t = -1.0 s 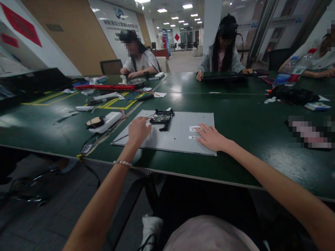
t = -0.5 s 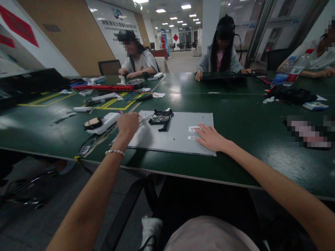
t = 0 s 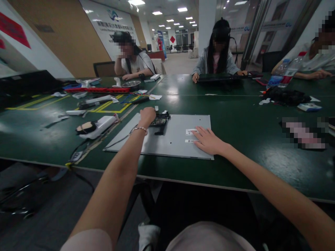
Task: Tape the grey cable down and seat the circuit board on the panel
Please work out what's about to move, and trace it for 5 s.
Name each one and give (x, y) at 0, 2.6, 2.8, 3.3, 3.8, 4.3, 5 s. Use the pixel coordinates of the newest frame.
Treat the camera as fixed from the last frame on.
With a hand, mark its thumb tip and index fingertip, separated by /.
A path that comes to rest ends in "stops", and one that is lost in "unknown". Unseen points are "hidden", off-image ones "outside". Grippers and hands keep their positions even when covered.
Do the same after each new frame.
grey metal display panel: (166, 135) (211, 143) (215, 142) stops
circuit board in black bracket: (159, 121) (159, 121) (159, 121) (159, 121) (201, 128) (211, 136) (212, 137)
left hand: (153, 112)/(154, 113) (177, 129)/(171, 119) (180, 130)/(171, 120) (194, 137)/(188, 116) (196, 137)/(198, 116) (203, 147)/(204, 123) (203, 147)/(205, 123)
right hand: (193, 142)/(192, 132) (237, 127)/(241, 119) (233, 128)/(235, 120) (229, 131)/(230, 123) (229, 131)/(230, 123) (230, 130)/(230, 123) (224, 129)/(220, 119)

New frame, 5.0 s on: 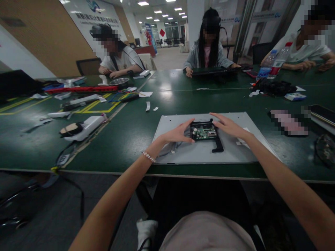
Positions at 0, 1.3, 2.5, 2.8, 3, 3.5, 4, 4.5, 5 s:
long white tape strip: (148, 106) (148, 106) (148, 106) (148, 106) (150, 101) (164, 116) (164, 121) (165, 122) (167, 122)
small white tape piece: (155, 109) (154, 108) (155, 108) (155, 107) (154, 108) (163, 117) (162, 118) (173, 122) (209, 119)
left hand: (193, 142)/(195, 118) (149, 111)/(152, 108) (150, 110)/(154, 109) (151, 110)/(152, 110) (150, 110)/(151, 111) (165, 124)/(169, 124) (165, 124)/(169, 121) (162, 123)/(165, 120) (193, 144)/(199, 128)
right hand: (213, 123)/(210, 113) (208, 135)/(204, 118) (208, 135)/(204, 118) (208, 135)/(204, 118) (208, 135)/(204, 119) (209, 135)/(205, 118) (182, 128)/(179, 123) (177, 124)/(177, 126) (211, 118)/(208, 118)

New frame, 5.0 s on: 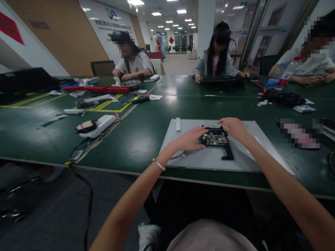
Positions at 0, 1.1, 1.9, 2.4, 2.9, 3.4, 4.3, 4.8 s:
grey cable: (182, 154) (182, 154) (182, 154) (182, 154) (196, 138) (194, 138) (194, 138) (144, 127)
long white tape strip: (178, 125) (178, 125) (180, 122) (192, 142) (189, 139) (186, 136) (191, 142) (188, 140)
left hand: (204, 148)/(210, 132) (175, 118)/(177, 115) (177, 117)/(180, 116) (188, 133)/(189, 134) (192, 142)/(194, 143) (190, 146)/(192, 141) (195, 148)/(192, 138) (193, 143)/(187, 134)
right hand: (222, 124)/(218, 124) (221, 127)/(219, 128) (221, 124)/(217, 122) (204, 143)/(194, 137) (199, 148)/(195, 149) (198, 148)/(194, 150) (228, 159)/(220, 146) (257, 154)/(249, 141)

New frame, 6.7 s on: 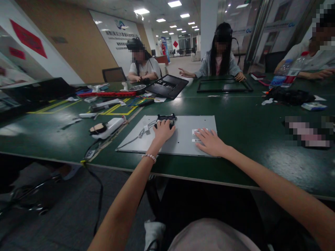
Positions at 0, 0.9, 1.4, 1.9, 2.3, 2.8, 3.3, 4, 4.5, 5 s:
grey metal display panel: (173, 134) (173, 134) (173, 134) (173, 134) (173, 134) (173, 134) (176, 135) (192, 140) (209, 141) (212, 141)
long white tape strip: (142, 132) (146, 133) (158, 104) (161, 108) (162, 110) stops
left hand: (174, 127)/(170, 122) (146, 132)/(147, 130) (156, 108)/(156, 109) (163, 112)/(166, 110) (171, 115)/(173, 110) (160, 112)/(160, 107) (141, 121)/(142, 119) (148, 122)/(148, 120) (165, 123)/(163, 120) (179, 128)/(173, 118)

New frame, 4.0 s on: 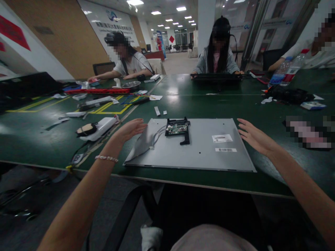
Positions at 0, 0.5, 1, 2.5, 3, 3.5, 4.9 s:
grey metal display panel: (191, 142) (209, 142) (211, 142) stops
circuit board in black bracket: (177, 128) (177, 128) (177, 128) (211, 136) stops
left hand: (142, 122)/(143, 120) (161, 124)/(159, 120) (176, 129)/(169, 118) (204, 147)/(206, 120) (204, 148)/(205, 122) (198, 143)/(201, 122) (163, 113)/(163, 114)
right hand: (241, 125)/(237, 118) (257, 128)/(259, 120) (251, 135)/(254, 124) (246, 138)/(246, 129) (221, 138)/(219, 122) (214, 146)/(210, 124) (214, 145)/(211, 122)

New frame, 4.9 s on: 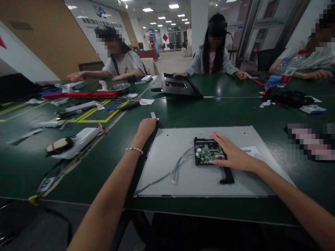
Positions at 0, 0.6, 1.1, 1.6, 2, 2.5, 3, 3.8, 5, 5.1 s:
long white tape strip: (153, 116) (183, 133) (185, 135) (186, 137) (187, 138) (187, 139) (187, 139) (187, 139) (182, 147) (182, 147)
small white tape piece: (158, 119) (178, 129) (206, 141) (207, 141) (219, 137) (220, 139) (218, 139) (219, 140) stops
left hand: (155, 122)/(156, 123) (180, 130)/(180, 133) (194, 146)/(199, 140) (193, 147)/(199, 143) (187, 146)/(189, 147) (208, 160)/(208, 144) (208, 165)/(210, 150) (208, 165)/(211, 148) (183, 136)/(186, 131) (182, 135)/(184, 129)
right hand: (215, 162)/(210, 135) (216, 155)/(213, 132) (204, 145)/(198, 139) (207, 141)/(202, 140) (216, 136)/(213, 137) (218, 142)/(213, 139) (218, 138)/(213, 139) (216, 140)/(212, 141) (216, 138)/(211, 138) (216, 138)/(210, 138)

